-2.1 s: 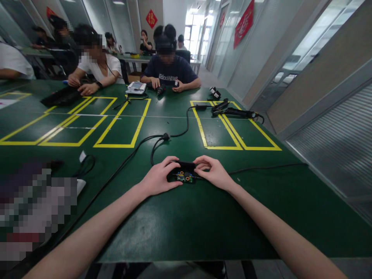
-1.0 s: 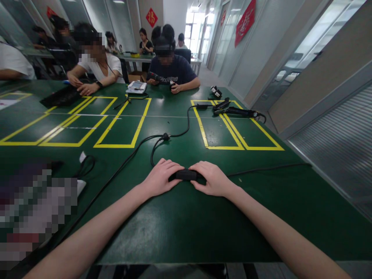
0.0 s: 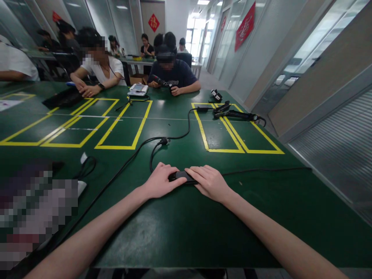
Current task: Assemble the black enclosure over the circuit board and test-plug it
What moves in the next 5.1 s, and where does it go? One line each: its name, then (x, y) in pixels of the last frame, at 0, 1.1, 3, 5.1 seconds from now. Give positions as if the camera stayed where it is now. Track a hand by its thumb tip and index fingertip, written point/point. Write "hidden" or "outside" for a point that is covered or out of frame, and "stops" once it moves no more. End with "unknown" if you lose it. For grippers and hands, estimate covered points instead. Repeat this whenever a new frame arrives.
black enclosure lid: (184, 175) (185, 179) (264, 150) hidden
black enclosure base: (186, 181) (187, 185) (260, 157) hidden
right hand: (194, 180)/(183, 172) (187, 187)/(179, 174) (271, 152)/(270, 151) unknown

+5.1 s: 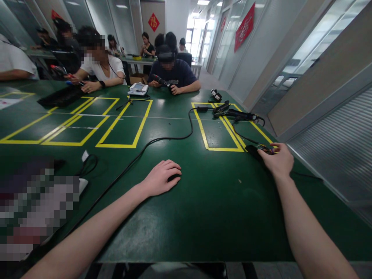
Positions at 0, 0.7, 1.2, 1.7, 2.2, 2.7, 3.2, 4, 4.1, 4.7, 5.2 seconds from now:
black enclosure lid: hidden (202, 159) (186, 170) (183, 166) stops
black enclosure base: hidden (194, 171) (184, 196) (185, 197) (185, 197) (187, 195) (185, 186) (188, 182) stops
green circuit board with power cables: hidden (201, 167) (191, 183) (189, 182) (186, 181) (186, 178) (184, 175) (185, 173) (186, 172) (187, 173) (186, 177)
left hand: (179, 178)/(181, 178) (182, 180)/(185, 172) (184, 190)/(182, 178) (185, 189)/(180, 168) (180, 178)/(181, 174) (178, 175)/(181, 172) (177, 174)/(180, 169) (176, 173)/(180, 168) (175, 172)/(178, 169) (175, 175)/(175, 174) (173, 177)/(174, 178)

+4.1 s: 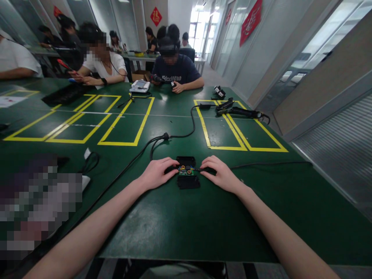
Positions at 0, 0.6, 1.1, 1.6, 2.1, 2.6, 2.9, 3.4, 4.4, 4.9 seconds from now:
left hand: (176, 170)/(179, 167) (176, 173)/(176, 173) (174, 175)/(175, 176) (176, 175)/(178, 176) (177, 178)/(178, 178) (181, 184)/(182, 163) (179, 183)/(182, 157) (179, 183)/(182, 157) (178, 182)/(183, 156) (179, 181)/(184, 162)
right hand: (201, 171)/(201, 172) (204, 168)/(204, 174) (202, 175)/(201, 177) (199, 172)/(200, 178) (199, 173)/(200, 178) (199, 166)/(191, 159) (198, 167)/(194, 161) stops

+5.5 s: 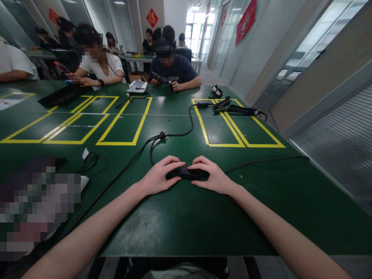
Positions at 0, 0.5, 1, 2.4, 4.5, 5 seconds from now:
black enclosure lid: (187, 170) (187, 173) (189, 178) (187, 176) (269, 137) (256, 142)
black enclosure base: (188, 177) (188, 179) (189, 184) (188, 182) (265, 139) (252, 151)
left hand: (179, 177)/(186, 165) (181, 179)/(188, 169) (181, 184)/(186, 177) (187, 183)/(182, 177) (180, 175)/(185, 170) (179, 175)/(184, 172)
right hand: (193, 181)/(188, 171) (193, 181)/(186, 169) (192, 184)/(187, 177) (189, 185)/(185, 174) (260, 138)/(264, 139) (260, 142)/(258, 143)

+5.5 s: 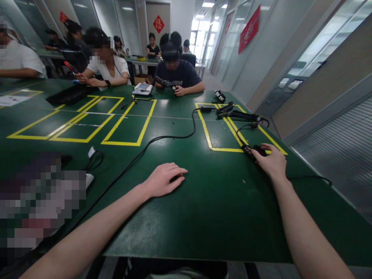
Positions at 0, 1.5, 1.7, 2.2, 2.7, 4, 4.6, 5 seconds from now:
black enclosure lid: (260, 150) hidden (221, 154) (188, 178) (189, 176) (189, 165) stops
black enclosure base: (253, 157) hidden (215, 165) (194, 198) (194, 199) (190, 187) stops
green circuit board with power cables: (250, 151) hidden (217, 158) (196, 183) (195, 187) (190, 176) stops
left hand: (184, 178)/(187, 175) (184, 178)/(187, 178) (184, 179)/(188, 176) (190, 195)/(188, 181) (188, 198)/(187, 178) (182, 174)/(184, 171) (181, 182)/(181, 168) (182, 182)/(181, 168)

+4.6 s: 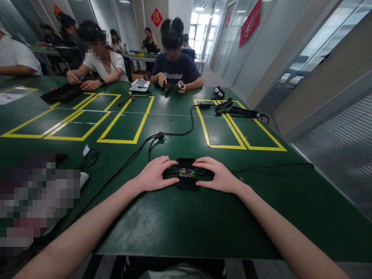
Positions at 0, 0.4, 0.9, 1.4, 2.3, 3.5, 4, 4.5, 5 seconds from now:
left hand: (178, 180)/(178, 165) (179, 180)/(178, 165) (179, 179)/(178, 165) (172, 173)/(175, 167) (174, 171)/(172, 175) (175, 173)/(177, 175) (176, 173)/(178, 174) (182, 181)/(183, 151) (179, 179)/(183, 153)
right hand: (196, 184)/(191, 167) (197, 180)/(193, 169) (196, 179)/(193, 168) (201, 173)/(201, 170) (202, 171)/(209, 180) (197, 163)/(204, 171) (196, 162)/(202, 169) (196, 162)/(193, 160) (197, 164)/(194, 158)

